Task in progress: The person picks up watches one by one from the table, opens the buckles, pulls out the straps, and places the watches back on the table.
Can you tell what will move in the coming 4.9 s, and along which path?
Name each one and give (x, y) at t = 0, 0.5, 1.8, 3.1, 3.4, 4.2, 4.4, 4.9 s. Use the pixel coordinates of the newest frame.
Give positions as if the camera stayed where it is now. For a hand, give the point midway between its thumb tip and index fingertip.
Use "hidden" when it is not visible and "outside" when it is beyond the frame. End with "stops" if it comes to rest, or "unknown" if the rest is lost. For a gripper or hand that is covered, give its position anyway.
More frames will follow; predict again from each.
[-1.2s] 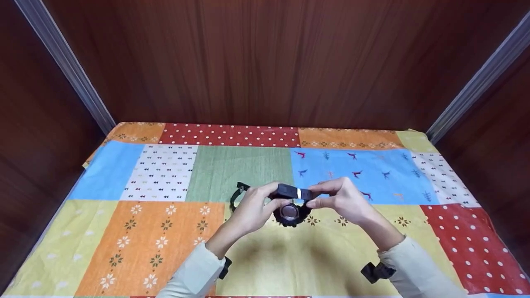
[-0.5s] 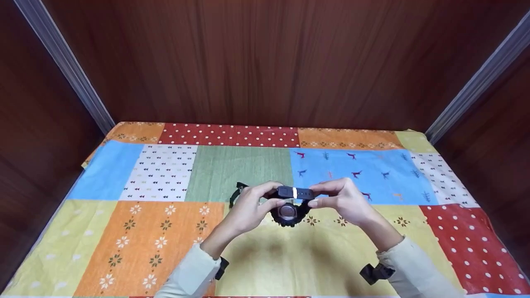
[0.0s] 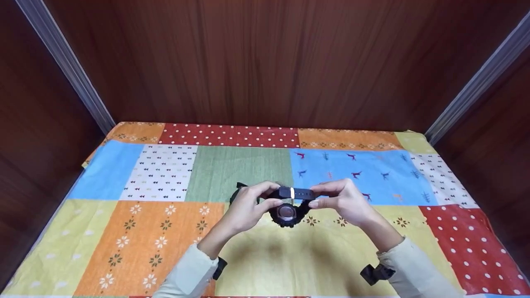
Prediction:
left hand: (287, 193) (287, 193) (282, 194) (286, 198) (285, 199) (280, 196) (276, 194) (275, 195)
right hand: (311, 196) (313, 197) (310, 197) (315, 198) (315, 199) (319, 196) stops

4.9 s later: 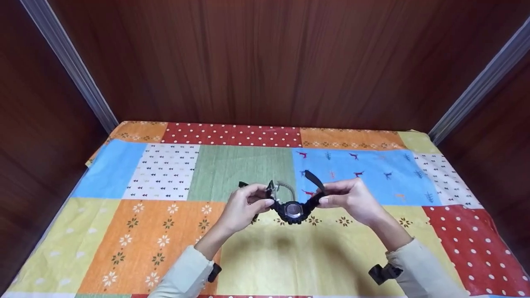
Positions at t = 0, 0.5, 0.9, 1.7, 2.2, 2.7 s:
black digital wristwatch: (293, 212) (291, 214) (291, 214) (296, 214) (306, 213) (314, 211)
left hand: (277, 194) (278, 189) (278, 187) (286, 184) (297, 184) (305, 183)
right hand: (321, 192) (318, 197) (318, 194) (318, 191) (326, 189) (334, 188)

